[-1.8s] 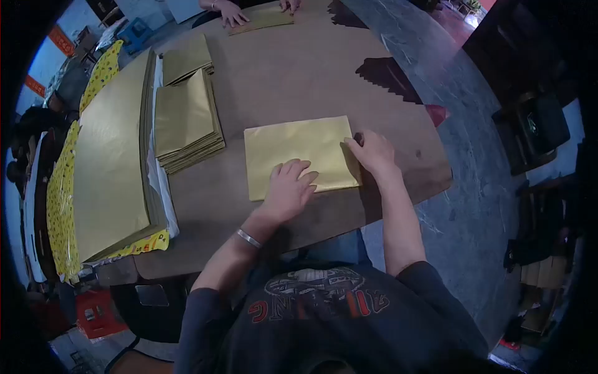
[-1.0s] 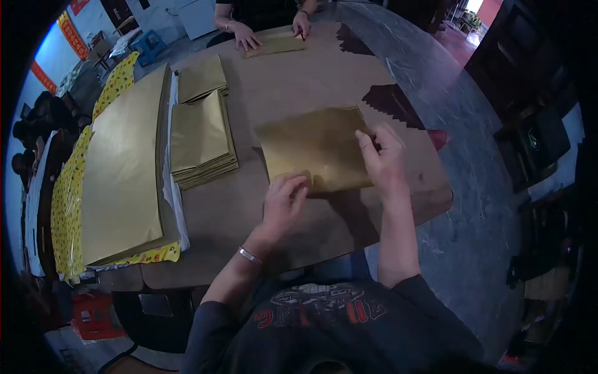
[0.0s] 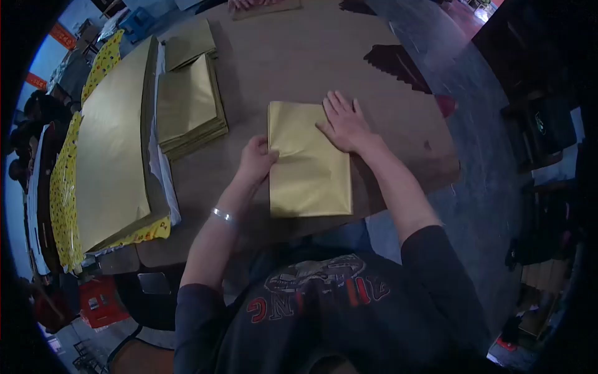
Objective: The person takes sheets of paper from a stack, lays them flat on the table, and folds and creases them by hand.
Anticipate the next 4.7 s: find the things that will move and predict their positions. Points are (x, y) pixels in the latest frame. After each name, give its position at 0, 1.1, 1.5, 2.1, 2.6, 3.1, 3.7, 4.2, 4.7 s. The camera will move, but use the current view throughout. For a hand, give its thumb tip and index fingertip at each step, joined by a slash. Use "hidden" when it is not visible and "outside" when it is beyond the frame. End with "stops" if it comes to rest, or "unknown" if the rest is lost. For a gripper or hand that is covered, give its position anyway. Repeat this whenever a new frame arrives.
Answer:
small folded gold paper: (309, 159) (239, 68) (218, 54) (187, 94) (185, 96) (185, 97) (187, 98) (190, 103) (185, 107)
left hand: (276, 154)/(268, 139) (192, 76)/(191, 62) (238, 104)/(202, 81) (176, 126)/(185, 120) (173, 129)/(183, 128) (178, 141)/(179, 140) (178, 130)/(170, 123) (212, 151)/(194, 125) (204, 141)/(187, 124)
right hand: (319, 123)/(329, 99) (267, 74)/(274, 63) (202, 38)/(205, 26) (206, 83)/(219, 81) (207, 92)/(212, 88) (221, 78)/(227, 76) (193, 74)/(199, 67) (171, 80)/(182, 73) (168, 91)/(172, 77)

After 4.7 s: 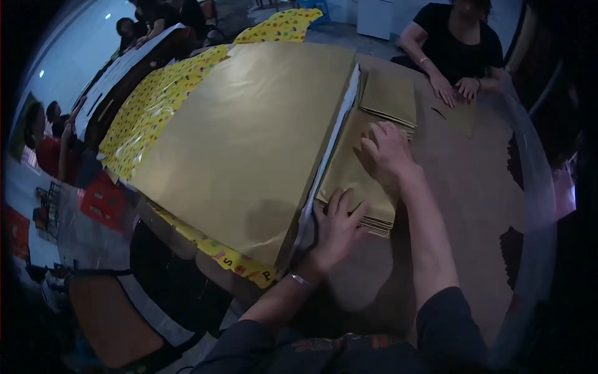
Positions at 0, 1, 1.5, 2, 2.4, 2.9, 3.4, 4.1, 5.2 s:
small folded gold paper: (360, 168) (371, 164) stops
large gold paper sheet: (252, 140) (252, 140) (252, 140) (252, 140) (252, 140) (252, 140) (247, 130) stops
left hand: (365, 230)/(366, 203) (351, 208)/(344, 187) (351, 209)/(346, 189) (355, 208)/(345, 190) (321, 266)/(322, 254) (250, 254)/(248, 246) (249, 241)/(244, 238) (254, 262)/(251, 250) (250, 248)/(248, 242)
right hand: (362, 142)/(370, 128) (339, 138)/(348, 122) (352, 158)/(363, 135) (353, 175)/(363, 153) (346, 203)/(354, 179) (308, 249)/(307, 223) (294, 235)/(285, 214) (261, 220)/(269, 213) (275, 229)/(278, 223)

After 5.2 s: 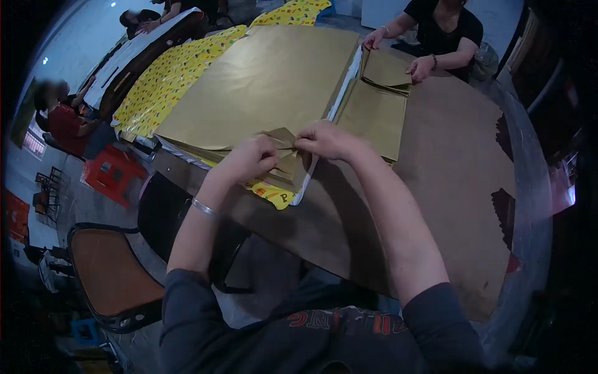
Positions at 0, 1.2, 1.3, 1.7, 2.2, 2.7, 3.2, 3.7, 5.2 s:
large gold paper sheet: (266, 88) (265, 88) (266, 89) (251, 86) (257, 84) (266, 54) (362, 6) (490, 218) (441, 193)
left hand: (275, 162)/(273, 159) (249, 161)/(247, 143) (258, 172)/(258, 148) (264, 158)/(262, 144) (244, 151)/(245, 145) (160, 108)/(166, 95) unknown
right hand: (298, 145)/(299, 144) (294, 158)/(290, 150) (292, 160)/(288, 152) (288, 153)/(283, 145) (303, 143)/(297, 133) (380, 45)/(371, 27) unknown

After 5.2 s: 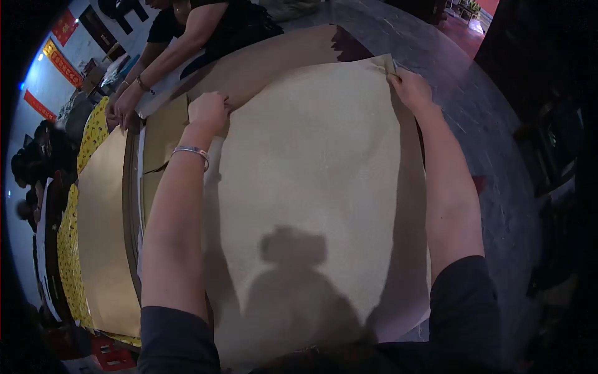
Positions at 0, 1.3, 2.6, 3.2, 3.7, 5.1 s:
large gold paper sheet: (313, 196) (318, 265) (321, 257) (317, 256) (318, 301) (344, 247)
left hand: (227, 106)/(225, 105) (205, 329)/(205, 318) (229, 354)/(228, 345) (228, 363)/(233, 357) outside (241, 341)/(236, 327)
right hand: (390, 75)/(395, 77) (456, 296)/(461, 274) (461, 284)/(465, 278) (477, 263)/(477, 251) (531, 301)/(525, 283) (532, 201)/(526, 184)

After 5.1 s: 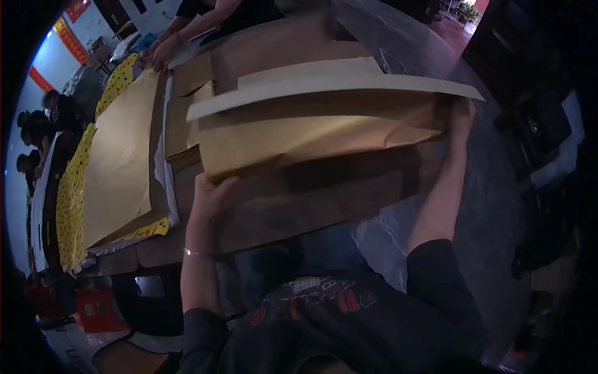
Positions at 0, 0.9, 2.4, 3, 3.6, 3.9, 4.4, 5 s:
large gold paper sheet: (318, 126) (321, 158) (319, 148) (319, 151) (321, 158) (321, 156) (320, 158) (318, 163)
left hand: (235, 183)/(233, 171) (238, 195)/(240, 194) (226, 196)/(220, 189) (230, 202)/(224, 195) (233, 218)/(231, 209) (233, 215)/(231, 207) (233, 213)/(231, 209) (241, 227)/(241, 218)
right hand: (454, 90)/(450, 85) (425, 166)/(425, 166) (415, 152)/(421, 144) (415, 153)/(421, 145) (419, 156)/(425, 148) (417, 152)/(423, 145) (417, 155)/(423, 148) (426, 160)/(430, 155)

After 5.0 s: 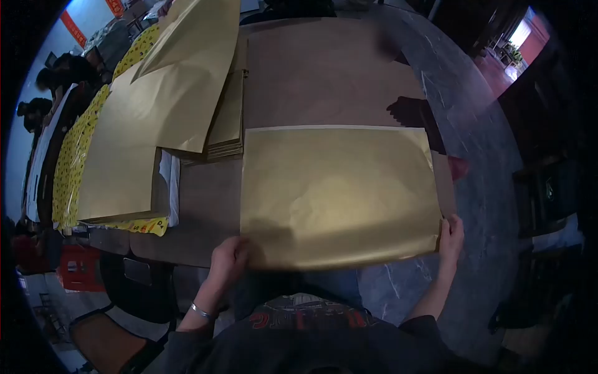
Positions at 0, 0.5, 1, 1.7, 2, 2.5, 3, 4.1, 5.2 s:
large gold paper sheet: (339, 194) (337, 193) (341, 192) (350, 193) (350, 195) (340, 195) (355, 195) (341, 192) (338, 193)
left hand: (244, 250)/(245, 239) (242, 246)/(244, 233) (241, 242)/(242, 234) (243, 240)/(243, 235) (243, 238)/(242, 232) (269, 224)/(270, 213) (342, 206)/(347, 187) (322, 216)/(325, 192) (301, 133)/(300, 122)
right hand: (447, 220)/(452, 214) (443, 218)/(450, 212) (442, 219)/(448, 213) (434, 210)/(444, 204) (344, 187)/(347, 172) (382, 158)/(388, 147) (350, 208)/(354, 190) (371, 144)/(376, 130) (374, 142)/(377, 128)

